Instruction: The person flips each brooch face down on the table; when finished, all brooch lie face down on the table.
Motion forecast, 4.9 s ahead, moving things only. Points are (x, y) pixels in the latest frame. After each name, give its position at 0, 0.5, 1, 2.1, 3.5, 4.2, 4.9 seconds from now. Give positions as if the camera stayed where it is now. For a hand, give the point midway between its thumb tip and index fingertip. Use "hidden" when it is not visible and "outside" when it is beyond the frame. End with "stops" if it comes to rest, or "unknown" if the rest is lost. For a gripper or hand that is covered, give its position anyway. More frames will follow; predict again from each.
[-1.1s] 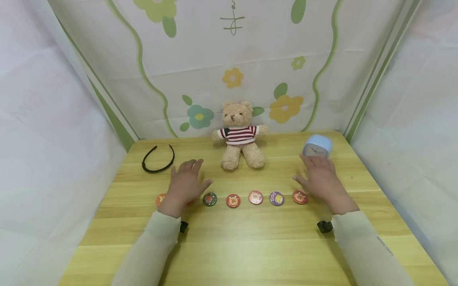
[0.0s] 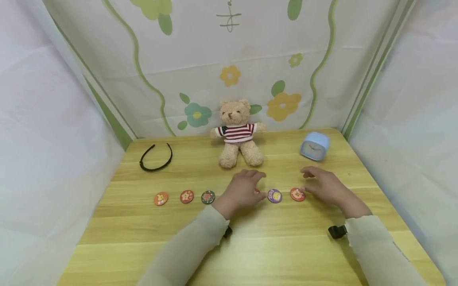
red brooch with pale cartoon figure: (298, 194) (298, 194) (297, 194) (299, 193) (306, 192) (314, 193) (314, 193)
left hand: (267, 185) (289, 192) (294, 198) (297, 195) (302, 194) (312, 196) (277, 198)
right hand: (303, 180) (304, 189) (302, 195) (303, 194) (308, 194) (317, 194) (318, 195)

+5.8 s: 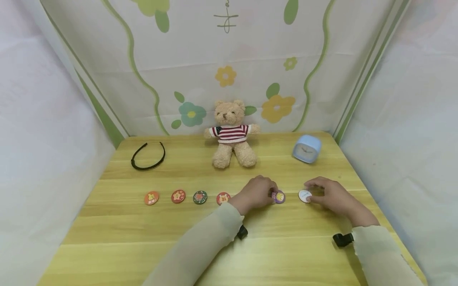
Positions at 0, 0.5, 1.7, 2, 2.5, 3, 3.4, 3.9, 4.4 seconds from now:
pinkish-red patterned brooch: (245, 194) (245, 194) (245, 194) (245, 194) (246, 196) (248, 197) (257, 197) (261, 197) (263, 195)
left hand: (278, 198) (278, 199) (280, 193) (280, 198) (274, 195) (246, 198) (256, 198) (260, 199) (260, 198)
right hand: (306, 195) (282, 200) (286, 196) (287, 197) (287, 197) (288, 197) (287, 197) (267, 200) (265, 197)

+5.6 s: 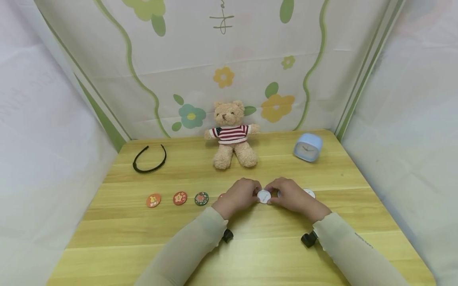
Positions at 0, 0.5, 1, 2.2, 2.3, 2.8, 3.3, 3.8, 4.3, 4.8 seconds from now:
red brooch with yellow animal: hidden hidden (225, 200) (243, 199) (243, 199) (241, 198) (241, 195) (241, 195) (243, 197) (243, 198)
left hand: (260, 199) (255, 197) (223, 202) (241, 201) stops
right hand: (267, 198) (266, 199) (267, 199) (249, 203) (247, 203) (244, 200) (244, 196) (244, 196) (245, 197) (246, 200)

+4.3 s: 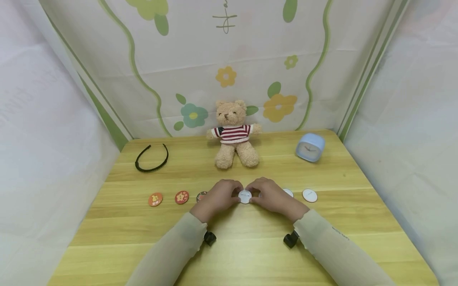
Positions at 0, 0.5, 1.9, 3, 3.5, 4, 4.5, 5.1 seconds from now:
dark green patterned brooch: (202, 196) (202, 196) (222, 198) stops
left hand: (243, 197) (242, 198) (222, 200) (221, 198) (220, 193) (222, 197) (224, 200) (183, 196)
right hand: (247, 197) (248, 199) (246, 198) (226, 197) (226, 194) (228, 198) stops

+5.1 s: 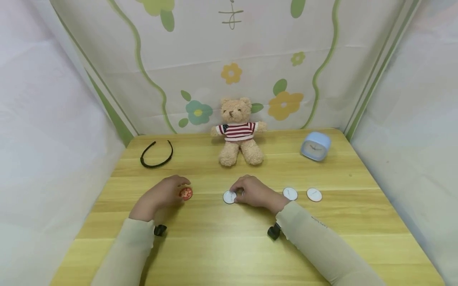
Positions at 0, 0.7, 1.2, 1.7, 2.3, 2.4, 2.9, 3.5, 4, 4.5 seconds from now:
red brooch with yellow flower: (186, 194) (205, 195) (208, 196) (208, 196) (209, 190) (209, 191) (209, 196) stops
left hand: (186, 193) (201, 197) (207, 197) (205, 198) (205, 189) (205, 190) (207, 197) (199, 196) (163, 194) (157, 196)
right hand: (232, 198) (231, 198) (216, 198) (209, 199) (213, 189) (213, 190) (211, 196) stops

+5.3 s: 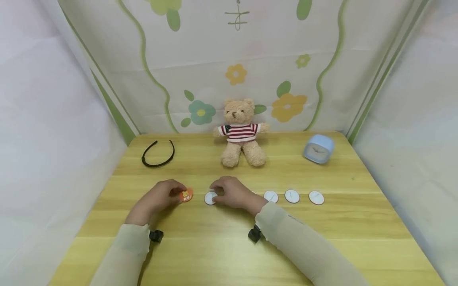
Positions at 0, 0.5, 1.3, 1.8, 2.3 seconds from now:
right hand: (210, 196) (191, 200) (190, 192) (191, 194) (191, 198)

